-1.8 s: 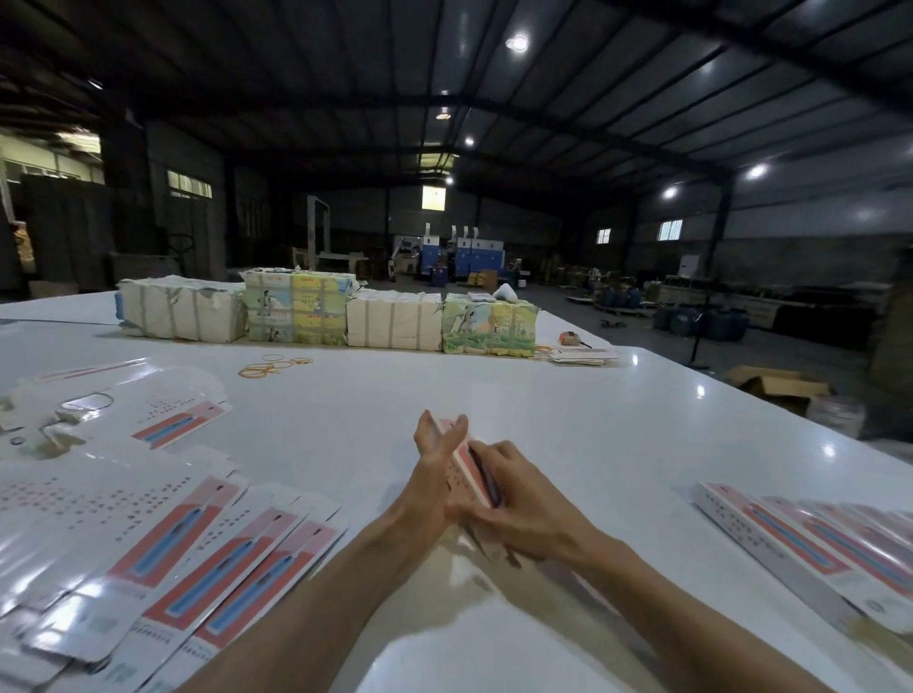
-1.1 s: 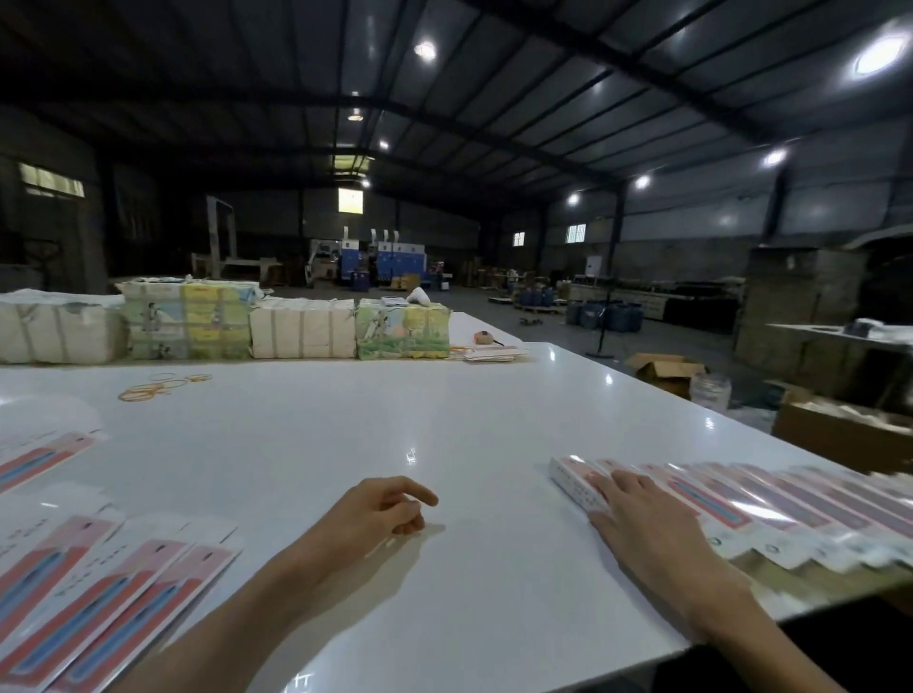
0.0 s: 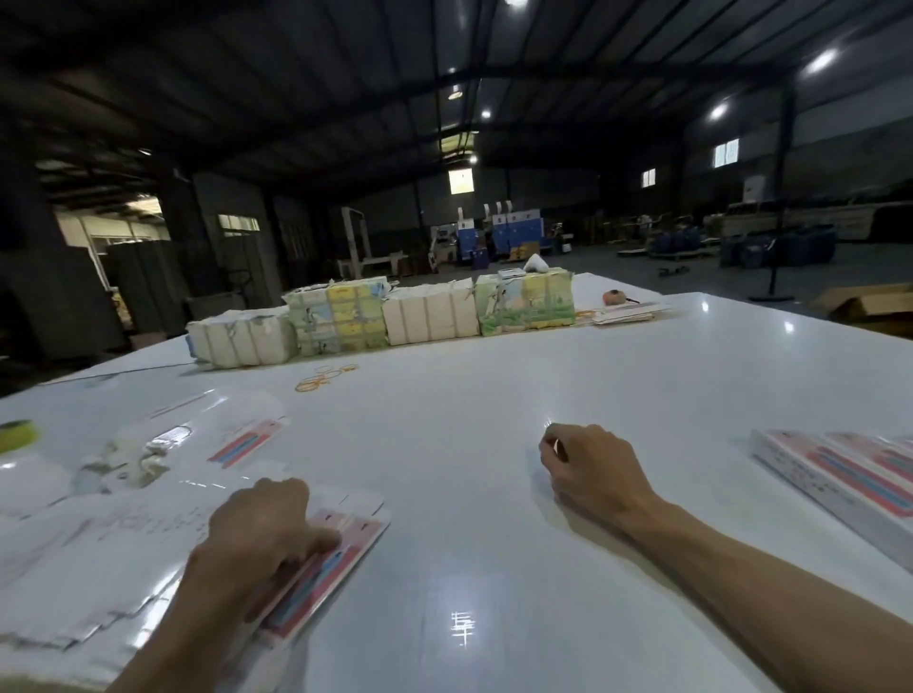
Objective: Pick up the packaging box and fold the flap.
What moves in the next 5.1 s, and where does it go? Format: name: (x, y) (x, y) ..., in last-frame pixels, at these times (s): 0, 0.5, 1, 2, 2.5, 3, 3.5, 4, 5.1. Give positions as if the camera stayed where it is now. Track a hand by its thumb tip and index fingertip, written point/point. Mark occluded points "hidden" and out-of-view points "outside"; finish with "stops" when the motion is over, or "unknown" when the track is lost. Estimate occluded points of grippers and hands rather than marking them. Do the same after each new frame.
white and pink toothbrush box: (274, 593) (269, 582) (294, 585) (398, 467) (527, 515) (518, 513) (537, 495) (528, 489) (519, 478)
left hand: (342, 534)/(296, 519) (350, 527)/(289, 501) (365, 504)/(333, 513) (406, 401)/(423, 421) (502, 413)/(543, 465) (511, 404)/(566, 450) (521, 406)/(573, 452) (525, 404)/(564, 460) (570, 453)/(504, 374)
right hand: (556, 448)/(561, 464) (553, 448)/(553, 465) (551, 450)/(550, 466) (542, 429)/(534, 433) (534, 421)/(524, 412) (538, 405)/(534, 421) (551, 397)/(541, 413) (556, 385)/(539, 399) (538, 398)/(536, 367)

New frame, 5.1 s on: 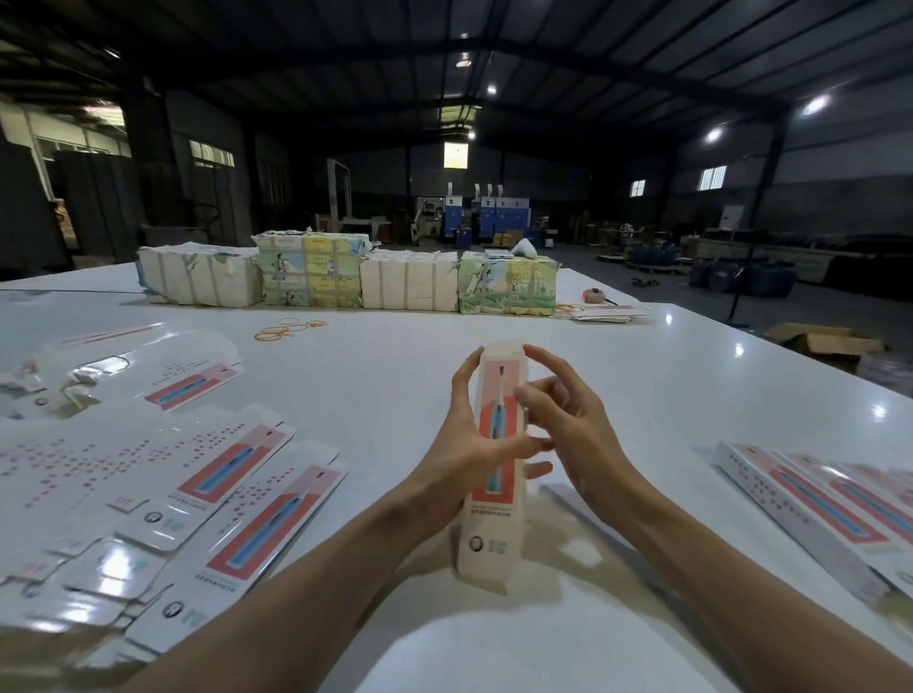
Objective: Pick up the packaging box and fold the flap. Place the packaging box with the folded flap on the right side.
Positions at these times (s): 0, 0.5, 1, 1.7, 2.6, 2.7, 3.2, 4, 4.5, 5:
white and pink toothbrush box: (495, 460) (489, 478) (489, 489) (494, 490) (494, 466) (492, 463) (706, 463) (857, 514) stops
white and pink toothbrush box: (214, 476) (214, 476) (214, 476) (214, 476) (214, 476) (214, 476) (214, 476) (214, 476) (227, 468) (240, 460)
left hand: (547, 440)/(490, 349) (536, 443)/(498, 370) (552, 460)/(519, 380) (552, 471)/(514, 369) (505, 398)/(473, 367) (487, 381)/(468, 364) (539, 477)/(554, 483) (514, 469)/(531, 471) (285, 455)/(238, 412) (280, 465)/(248, 422)
right hand: (523, 380)/(524, 347) (524, 379)/(512, 376) (551, 383)/(524, 372) (545, 380)/(527, 376) (501, 399)/(500, 380) (473, 427)/(482, 402) (690, 474)/(686, 441) (536, 404)/(540, 412) (532, 431)/(517, 436) (534, 434)/(517, 439)

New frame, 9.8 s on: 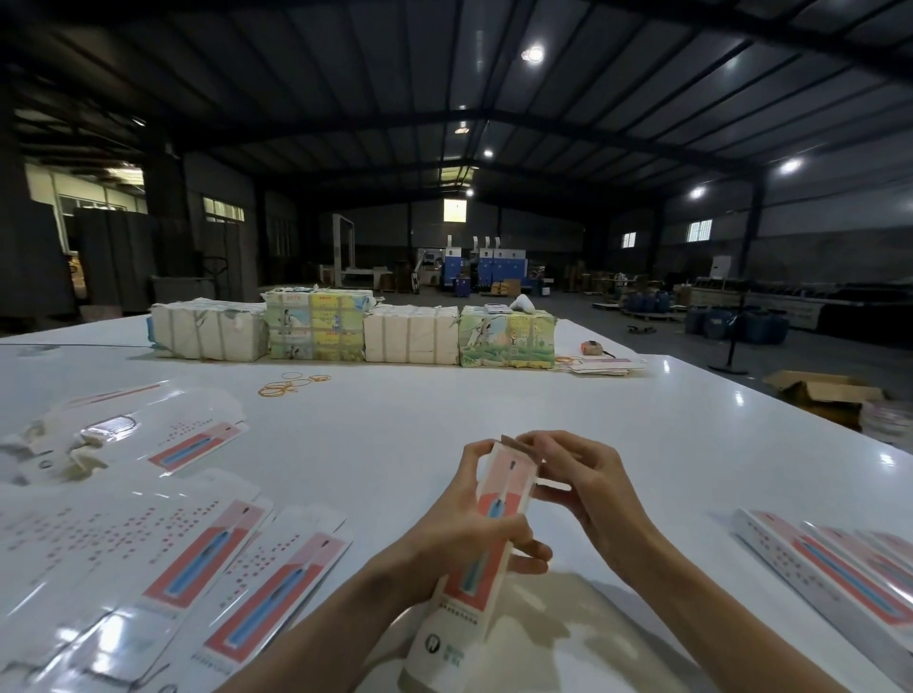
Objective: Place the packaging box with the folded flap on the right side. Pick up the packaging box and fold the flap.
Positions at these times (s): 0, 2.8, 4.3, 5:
white and pink toothbrush box: (185, 572) (185, 572) (185, 572) (255, 530)

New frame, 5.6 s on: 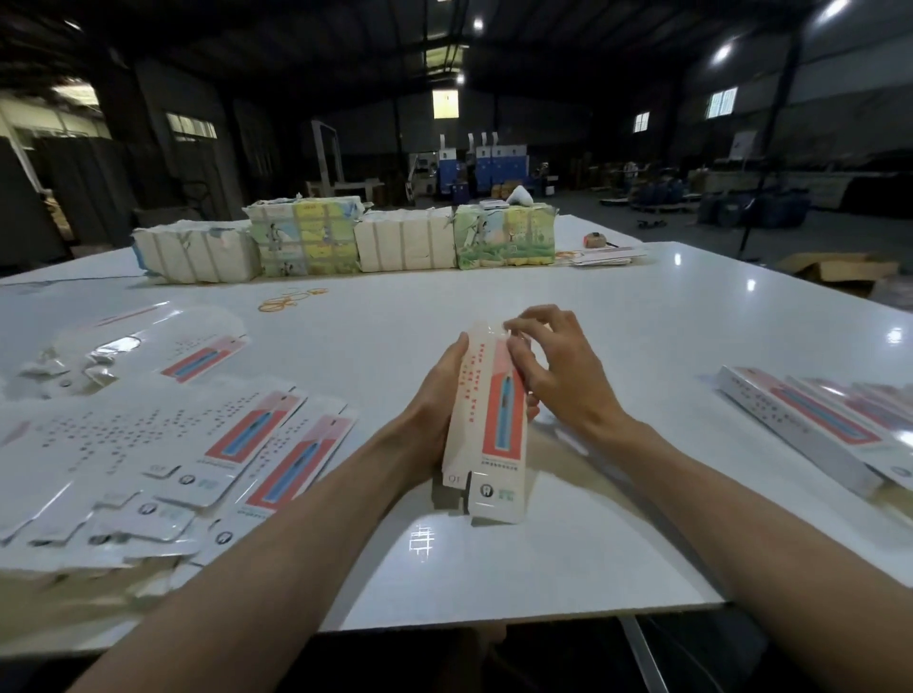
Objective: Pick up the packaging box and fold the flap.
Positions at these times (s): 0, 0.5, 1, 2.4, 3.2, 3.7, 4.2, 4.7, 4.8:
white and pink toothbrush box: (492, 421) (480, 417) (482, 417) (492, 401) (474, 423) (471, 422) (470, 426) stops
left hand: (466, 336)/(512, 368) (471, 330)/(526, 367) (489, 330)/(529, 381) (532, 384)/(479, 295) (528, 404)/(502, 331) (523, 404)/(496, 328) (522, 412)/(499, 322) (528, 416)/(508, 322) (528, 416)/(506, 327)
right hand: (512, 335)/(508, 324) (508, 329)/(505, 341) (516, 321)/(501, 337) (495, 336)/(500, 297) (527, 332)/(519, 325) (515, 328)/(511, 330) (522, 337)/(517, 338) stops

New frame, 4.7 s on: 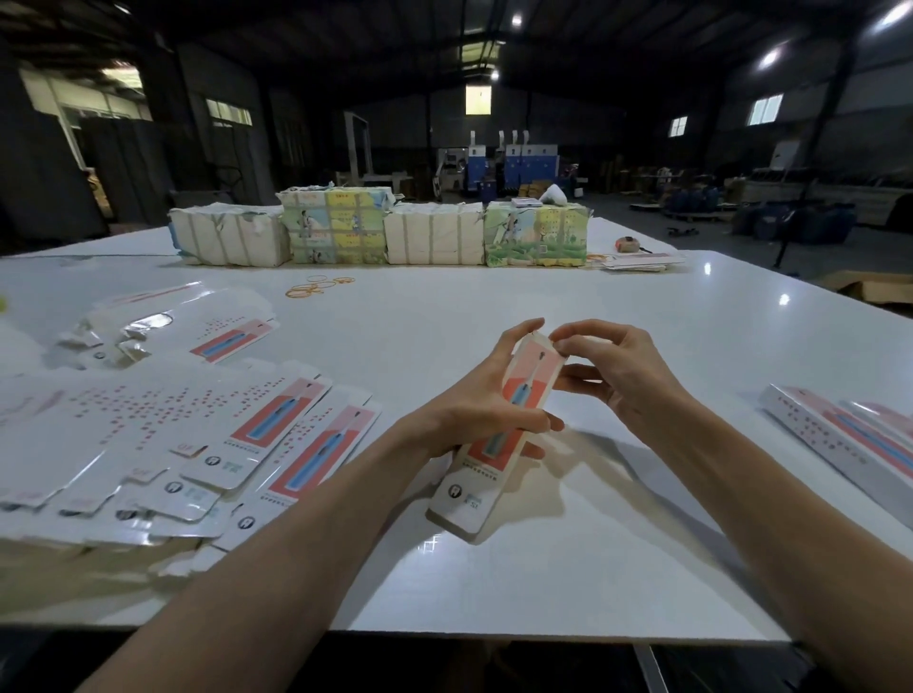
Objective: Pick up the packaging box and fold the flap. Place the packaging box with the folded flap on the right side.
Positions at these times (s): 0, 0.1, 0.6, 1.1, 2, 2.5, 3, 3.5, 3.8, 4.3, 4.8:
white and pink toothbrush box: (499, 433) (498, 433) (497, 423) (517, 403) (808, 427) (853, 454) stops
white and pink toothbrush box: (304, 466) (304, 466) (304, 466) (304, 466) (304, 466) (304, 466) (304, 466) (316, 476) (315, 482) (384, 478) (527, 407)
left hand: (561, 422)/(544, 323) (560, 422)/(542, 328) (550, 400)/(526, 318) (518, 355)/(485, 318) (557, 423)/(584, 426) (550, 425)/(574, 428) (403, 411)/(384, 376) (353, 463)/(297, 413) (357, 468)/(317, 407) (395, 424)/(368, 426) (497, 347)/(507, 367)
right hand: (563, 344)/(553, 346) (562, 342)/(552, 343) (542, 331)/(547, 340) (527, 338)/(526, 323) (825, 451)/(826, 411) (572, 348)/(580, 356) (576, 370)/(564, 376) (580, 374)/(566, 383) (578, 376)/(564, 386) (577, 378)/(560, 387) (582, 329)/(576, 316)

